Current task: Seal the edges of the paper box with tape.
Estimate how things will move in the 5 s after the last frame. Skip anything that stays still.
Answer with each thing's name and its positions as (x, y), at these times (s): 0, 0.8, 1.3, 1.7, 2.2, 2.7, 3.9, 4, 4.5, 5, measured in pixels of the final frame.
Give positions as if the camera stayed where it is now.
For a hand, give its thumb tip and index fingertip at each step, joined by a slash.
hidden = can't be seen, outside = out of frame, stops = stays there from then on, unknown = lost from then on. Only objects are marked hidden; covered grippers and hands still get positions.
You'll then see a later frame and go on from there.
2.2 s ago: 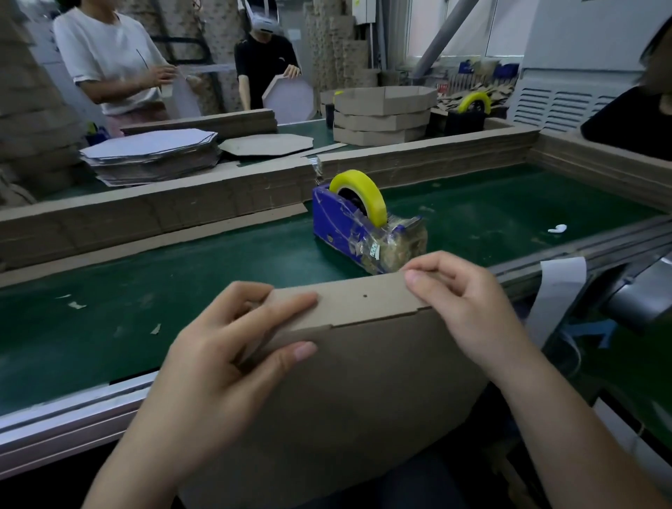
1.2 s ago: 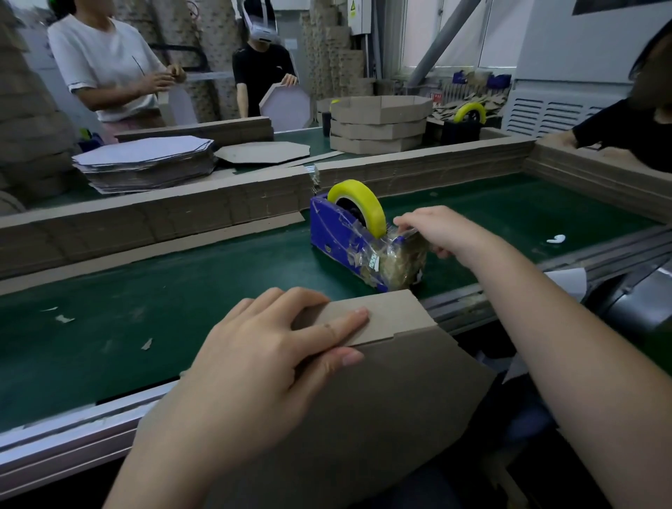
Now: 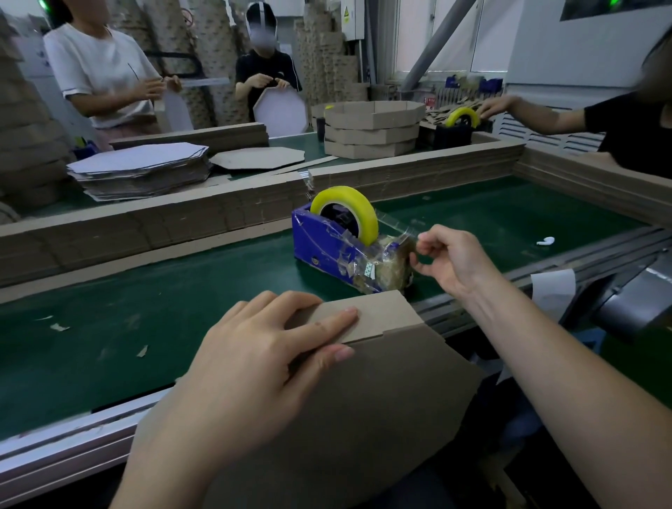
octagonal cardboard box: (326, 404) (320, 403) (315, 418) (319, 417) (314, 417) (321, 420) (319, 397) (316, 387) (310, 326) (319, 298)
piece of clear tape: (410, 229) (434, 248) (348, 333) (348, 331) (342, 340) hidden hidden hidden hidden hidden
left hand: (343, 340)/(353, 311) (345, 337)/(354, 310) (338, 339)/(348, 316) (335, 349)/(339, 320) (348, 323)/(348, 334) (351, 344)/(338, 331) (307, 361)/(300, 299) (301, 351)/(297, 295) (293, 299)/(286, 262) (283, 269)/(275, 241)
right hand: (417, 239)/(430, 242) (432, 249)/(438, 258) (356, 336)/(345, 348) (361, 339)/(341, 358) (346, 348)/(338, 375) (408, 296)/(397, 291) (358, 334)/(359, 339) (347, 327)/(349, 332) (344, 174)/(342, 183) (341, 181)/(336, 174)

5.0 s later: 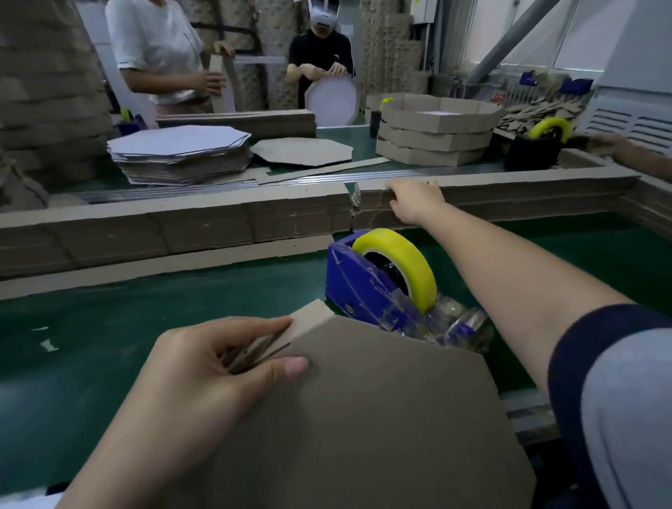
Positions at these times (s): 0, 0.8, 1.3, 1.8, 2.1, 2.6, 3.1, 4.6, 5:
octagonal cardboard box: (352, 436) (349, 442) (347, 457) outside outside hidden hidden outside outside
long creased cardboard strip: (494, 178) (492, 182) (499, 183) (560, 252) outside hidden hidden hidden hidden
left hand: (305, 378)/(300, 318) (306, 373)/(299, 316) (307, 390)/(300, 330) outside/(302, 381) outside/(296, 502) unknown
right hand: (394, 199)/(388, 189) (400, 193)/(398, 183) (407, 180)/(400, 169) (432, 211)/(398, 159) (535, 189)/(476, 96) unknown

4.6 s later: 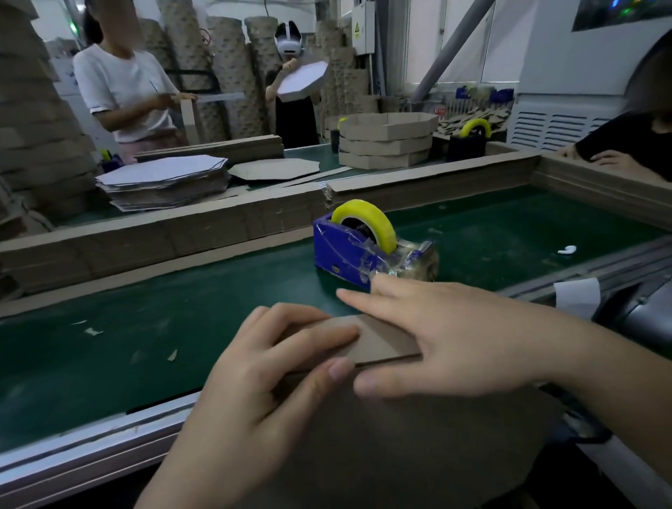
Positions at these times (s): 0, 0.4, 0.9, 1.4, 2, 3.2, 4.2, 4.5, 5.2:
long creased cardboard strip: (388, 338) (389, 330) (381, 330) (377, 331) (385, 338) (392, 348) (473, 344) (476, 342) (473, 337)
left hand: (343, 352)/(357, 325) (348, 367)/(345, 311) (344, 372)/(334, 311) (343, 375)/(332, 321) (352, 362)/(364, 320) (351, 376)/(361, 326) (364, 354)/(379, 317) (364, 352)/(378, 313) (364, 349)/(380, 312)
right hand: (352, 384)/(326, 287) (399, 326)/(365, 304) (390, 328)/(357, 306) (380, 327)/(351, 306) (401, 327)/(367, 309) (391, 373)/(343, 307) (405, 244)/(405, 251) (413, 234)/(419, 240) (434, 239)/(449, 242)

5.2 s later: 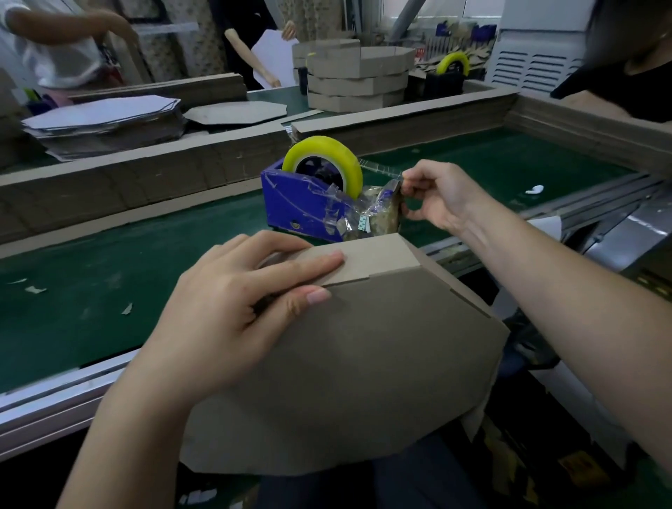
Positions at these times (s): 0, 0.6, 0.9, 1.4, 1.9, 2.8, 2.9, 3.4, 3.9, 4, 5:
octagonal cardboard box: (336, 359) (336, 354) (334, 348) (320, 355) (326, 357) stops
blue tape dispenser with yellow roll: (328, 196) (322, 205) (322, 204) (352, 185) (356, 184) (357, 187) (358, 187) (371, 185) (373, 184) stops
left hand: (317, 283)/(337, 246) (317, 280)/(337, 247) (317, 278)/(336, 246) (299, 288)/(321, 256) (307, 289)/(327, 256) (312, 290)/(332, 256) (312, 290)/(332, 256) (306, 292)/(328, 258) (304, 291)/(326, 259) (309, 293)/(330, 261) (318, 294)/(337, 263)
right hand: (402, 177)/(416, 179) (384, 208)/(398, 190) (378, 216)/(405, 185) (367, 197)/(406, 180) (394, 173)/(393, 183) (387, 192)/(384, 200) (388, 195)/(386, 201) (388, 186)/(389, 195) (391, 187)/(391, 198) (391, 191)/(393, 202) (393, 194)/(394, 207)

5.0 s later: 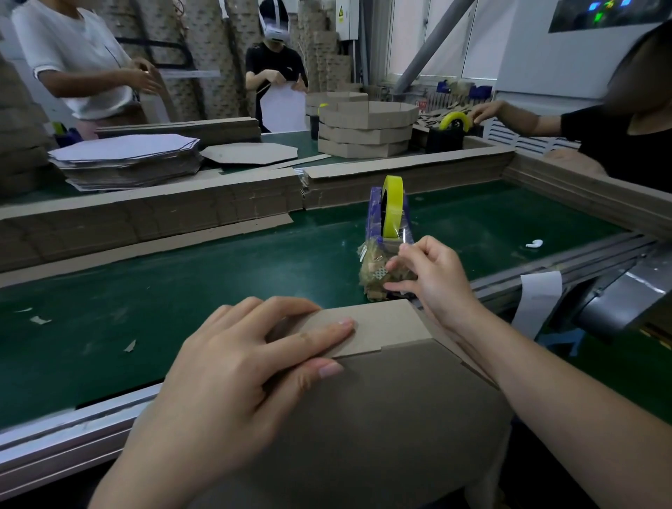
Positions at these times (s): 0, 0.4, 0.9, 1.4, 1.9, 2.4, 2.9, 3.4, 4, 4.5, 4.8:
octagonal cardboard box: (341, 418) (341, 416) (344, 419) (337, 418) (338, 410) (329, 437) (331, 435) (342, 432) (351, 429) (334, 395) (334, 389)
long creased cardboard strip: (441, 336) (442, 335) (444, 339) (440, 336) (442, 327) (451, 341) (451, 340) (455, 338) (414, 333) (379, 311) (406, 320)
piece of clear tape: hidden hidden (398, 256) (400, 285) (397, 237) (343, 339) (335, 339) (352, 344) hidden hidden hidden
left hand: (332, 352)/(350, 318) (331, 350)/(349, 317) (334, 354)/(354, 321) (329, 351)/(351, 318) (337, 333)/(339, 318) (327, 347)/(345, 326) (325, 349)/(360, 326) (375, 338)/(361, 335) (365, 395)/(359, 313) (325, 381)/(297, 281) (348, 375)/(321, 285)
right hand: (400, 245)/(401, 259) (400, 253)/(407, 264) (394, 270)/(402, 284) (401, 278)/(410, 301) (399, 244)/(399, 264) (357, 354)/(334, 381) (345, 378)/(329, 392) (360, 382)/(336, 387) (380, 308)/(369, 298) (428, 304)/(403, 300) (430, 227)/(423, 231)

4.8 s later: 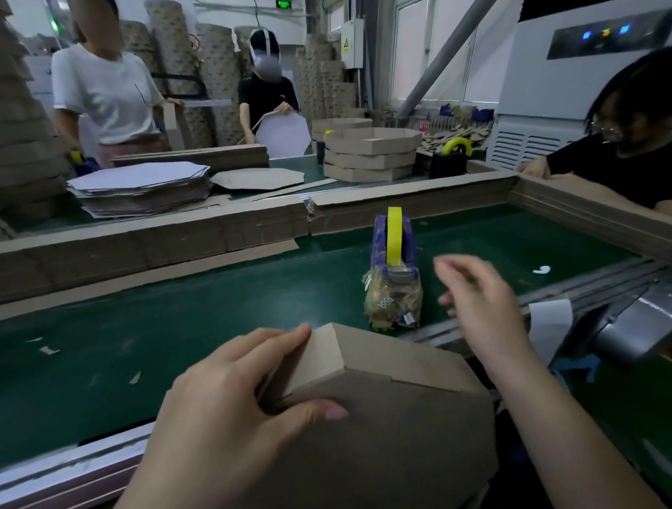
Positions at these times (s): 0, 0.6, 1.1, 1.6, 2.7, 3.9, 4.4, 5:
octagonal cardboard box: (336, 436) (339, 426) (339, 422) (337, 409) (333, 422) (345, 420) stops
long creased cardboard strip: (410, 363) (413, 356) (415, 353) (409, 349) (408, 356) (418, 350) stops
piece of clear tape: hidden hidden hidden hidden hidden (425, 253) (418, 270) (431, 279)
left hand: (350, 423)/(325, 323) (358, 410)/(331, 318) (360, 399)/(332, 319) (356, 405)/(337, 316) (355, 405)/(332, 327) (366, 380)/(337, 322) stops
right hand: (433, 261)/(427, 263) (403, 268)/(410, 261) (428, 229)/(429, 242) (397, 223)/(409, 234) (418, 244)/(411, 248) (428, 267)/(436, 273) (423, 283)/(432, 295) (435, 285)/(438, 296)

